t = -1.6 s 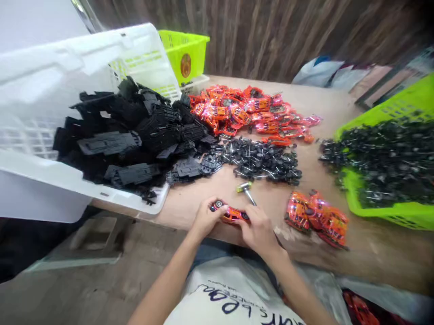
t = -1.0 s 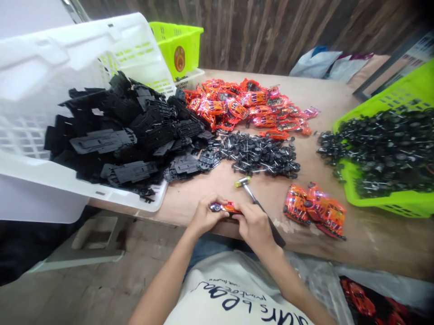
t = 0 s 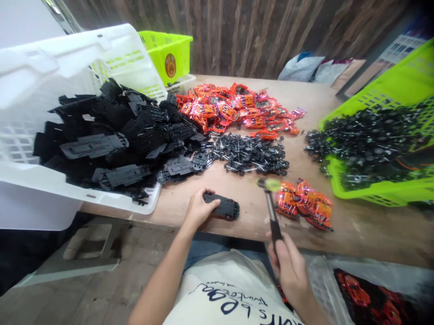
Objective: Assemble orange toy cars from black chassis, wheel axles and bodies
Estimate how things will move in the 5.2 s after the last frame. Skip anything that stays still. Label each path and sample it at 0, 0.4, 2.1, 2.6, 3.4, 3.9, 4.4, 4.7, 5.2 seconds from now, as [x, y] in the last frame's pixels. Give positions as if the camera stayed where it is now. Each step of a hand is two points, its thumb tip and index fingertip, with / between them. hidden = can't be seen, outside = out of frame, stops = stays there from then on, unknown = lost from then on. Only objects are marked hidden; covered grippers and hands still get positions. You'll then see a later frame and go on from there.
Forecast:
small hammer with black handle: [247, 205] [253, 217] [242, 194] stops
orange toy car: [221, 207] [215, 197] hidden hidden hidden hidden hidden hidden hidden
bunch of orange toy cars: [305, 203] [305, 203] [331, 211] outside hidden hidden hidden hidden hidden
black car chassis: hidden hidden hidden hidden [173, 169] [196, 162] [210, 171] [215, 176] [228, 193]
wheel axle with black wheels: hidden hidden hidden hidden hidden hidden hidden [304, 146] [255, 187]
left hand: [217, 201]/[213, 194] [215, 197]/[208, 179] [338, 216]/[328, 193] outside [197, 161]/[192, 149] [197, 160]/[191, 160] [212, 169]/[207, 166] [219, 172]/[214, 170] [233, 187]/[226, 185]

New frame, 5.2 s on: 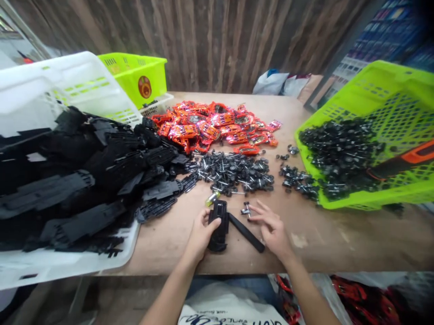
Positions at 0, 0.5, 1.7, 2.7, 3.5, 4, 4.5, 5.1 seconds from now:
black car chassis: [218, 225] [223, 235] [206, 210] [201, 212] [220, 219] [225, 236] [216, 245] hidden
orange car body: [247, 150] [247, 150] [247, 150] [249, 142] [273, 215] [236, 226] [227, 235] [198, 236]
wheel axle with black wheels: [246, 210] [227, 216] [194, 207] [188, 207] [210, 206] hidden hidden hidden
wheel axle with black wheels: hidden hidden [230, 206] [211, 216] [227, 229] hidden hidden hidden
left hand: [223, 218]/[216, 214] [228, 228]/[222, 223] [207, 209]/[197, 203] [198, 209]/[189, 201] [217, 216]/[211, 207] [228, 232]/[226, 215] [227, 238]/[222, 223] [201, 236]/[193, 215]
right hand: [260, 222]/[248, 220] [231, 222]/[233, 212] [234, 212]/[235, 214] [250, 138]/[248, 138] [270, 221]/[283, 211] [226, 237]/[235, 218] unknown

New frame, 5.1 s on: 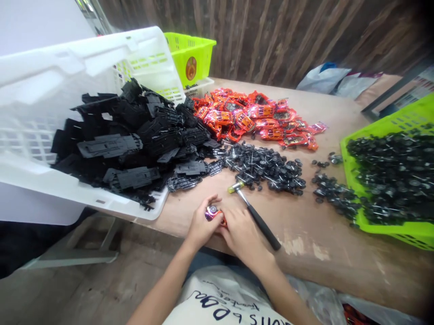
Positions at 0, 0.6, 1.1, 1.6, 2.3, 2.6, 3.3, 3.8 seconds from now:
small hammer with black handle: [255, 215] [255, 215] [255, 215] [255, 215] [255, 215] [255, 215] [260, 236] [235, 192]
black car chassis: hidden hidden hidden hidden hidden [224, 224] [219, 208] hidden
orange car body: [216, 216] [224, 220] [221, 217] [219, 219] [222, 219] [219, 215] [226, 216] [232, 217]
left hand: [223, 215]/[217, 196] [226, 216]/[222, 214] [220, 226]/[218, 210] [222, 225]/[220, 218] [223, 221]/[220, 217] [225, 213]/[221, 213] [216, 204]/[209, 195] [221, 218]/[235, 205]
right hand: [225, 222]/[221, 212] [232, 227]/[230, 223] [232, 222]/[228, 211] [228, 224]/[224, 222] [230, 219]/[227, 216] [238, 205]/[237, 209] [264, 248]/[258, 261] [234, 217]/[229, 206]

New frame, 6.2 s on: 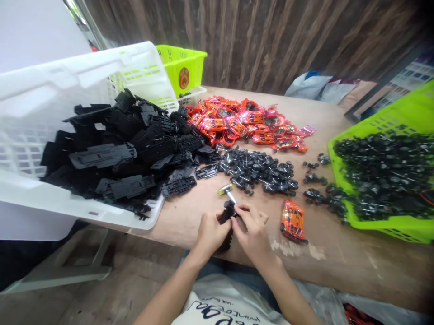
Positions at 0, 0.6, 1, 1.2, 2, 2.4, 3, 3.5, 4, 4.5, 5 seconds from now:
black car chassis: [225, 226] [221, 224] [220, 224] [214, 213] [220, 199] [219, 204] [200, 204] [207, 204] [229, 217] hidden hidden
orange car body: hidden hidden hidden hidden hidden [253, 134] [245, 150] [244, 208] [240, 217] [239, 221] [221, 219]
wheel axle with black wheels: [231, 209] [229, 210] [227, 209] [214, 198] [207, 194] [207, 198] [190, 195] [200, 193] hidden hidden hidden
wheel axle with black wheels: hidden hidden hidden [249, 191] [231, 204] [228, 212] [207, 210] [214, 214] hidden hidden hidden
left hand: [232, 220]/[234, 221] [232, 222]/[230, 223] [223, 218]/[226, 216] [217, 207]/[216, 203] [222, 195]/[213, 190] [219, 200]/[213, 194] [200, 196]/[190, 190] [207, 201]/[197, 191] [235, 220]/[233, 203] [245, 228]/[237, 210] [218, 223]/[210, 204]
right hand: [236, 219]/[232, 208] [232, 216]/[230, 200] [227, 216]/[227, 202] [249, 198]/[244, 192] [245, 175]/[243, 171] [252, 137]/[257, 122] [254, 157]/[246, 143] [242, 215]/[252, 203] [234, 226]/[242, 208] [242, 228]/[241, 208] [224, 230]/[223, 215]

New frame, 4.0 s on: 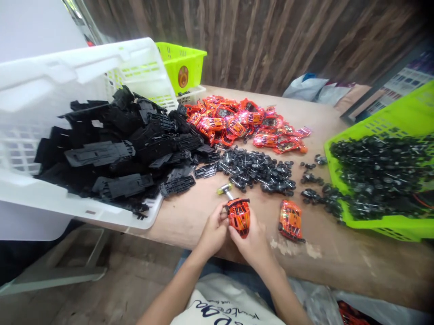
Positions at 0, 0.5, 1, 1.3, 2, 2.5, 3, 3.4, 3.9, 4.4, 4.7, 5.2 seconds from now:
small hammer with black handle: [229, 195] [229, 195] [229, 195] [229, 195] [229, 195] [229, 195] [229, 195] [258, 226] [249, 228] [241, 209] stops
black car chassis: [229, 217] hidden hidden hidden hidden hidden [218, 232] [214, 222] [208, 212] hidden hidden hidden
orange car body: [239, 217] [238, 221] [221, 218] [216, 224] [215, 224] [211, 226] [211, 222] [205, 214] [196, 204] [229, 220] [265, 213] [280, 217]
left hand: [234, 219]/[233, 203] [244, 227]/[236, 209] [217, 222]/[210, 203] [215, 219]/[213, 206] [212, 236]/[208, 217] [216, 232]/[211, 224] [220, 224]/[214, 222] [210, 215]/[207, 209] [208, 211]/[206, 195] [214, 225]/[227, 214] [249, 232]/[267, 233] [206, 191]/[211, 180]
right hand: [233, 226]/[241, 207] [241, 227]/[241, 207] [223, 229]/[222, 215] [221, 218]/[218, 219] [230, 217]/[222, 217] [219, 232]/[214, 227] [232, 208]/[229, 216] [262, 245]/[255, 241] [253, 241]/[250, 242] [235, 226]/[228, 212] [285, 225]/[276, 210] [320, 206]/[314, 203]

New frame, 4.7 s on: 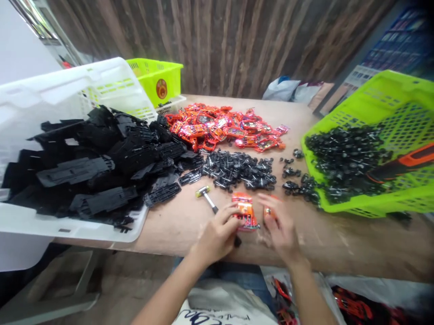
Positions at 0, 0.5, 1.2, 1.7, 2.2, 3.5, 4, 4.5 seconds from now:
orange car body: [244, 211] [261, 213] stops
black car chassis: [162, 194] [162, 194] [201, 214] [213, 221] [202, 223] [197, 199] [185, 204] [190, 211]
orange car body: hidden hidden hidden hidden hidden [201, 144] [227, 153] [225, 214]
wheel axle with black wheels: hidden hidden [256, 192] [219, 206] [210, 206] [187, 196] [177, 198] [184, 203]
wheel axle with black wheels: hidden hidden hidden hidden hidden [209, 203] [196, 211] [199, 220]
left hand: [230, 232]/[246, 230] [190, 198]/[194, 187] [204, 206]/[200, 203] [216, 216]/[214, 215] [209, 215]/[203, 214] [196, 198]/[188, 193] [185, 200]/[178, 196] [192, 209]/[184, 203]
right hand: [262, 220]/[253, 207] [298, 198]/[294, 196] [254, 194]/[257, 188] [222, 215]/[222, 205] [214, 209]/[211, 197] [204, 146]/[206, 146] [227, 140]/[226, 145] [224, 218]/[231, 214]

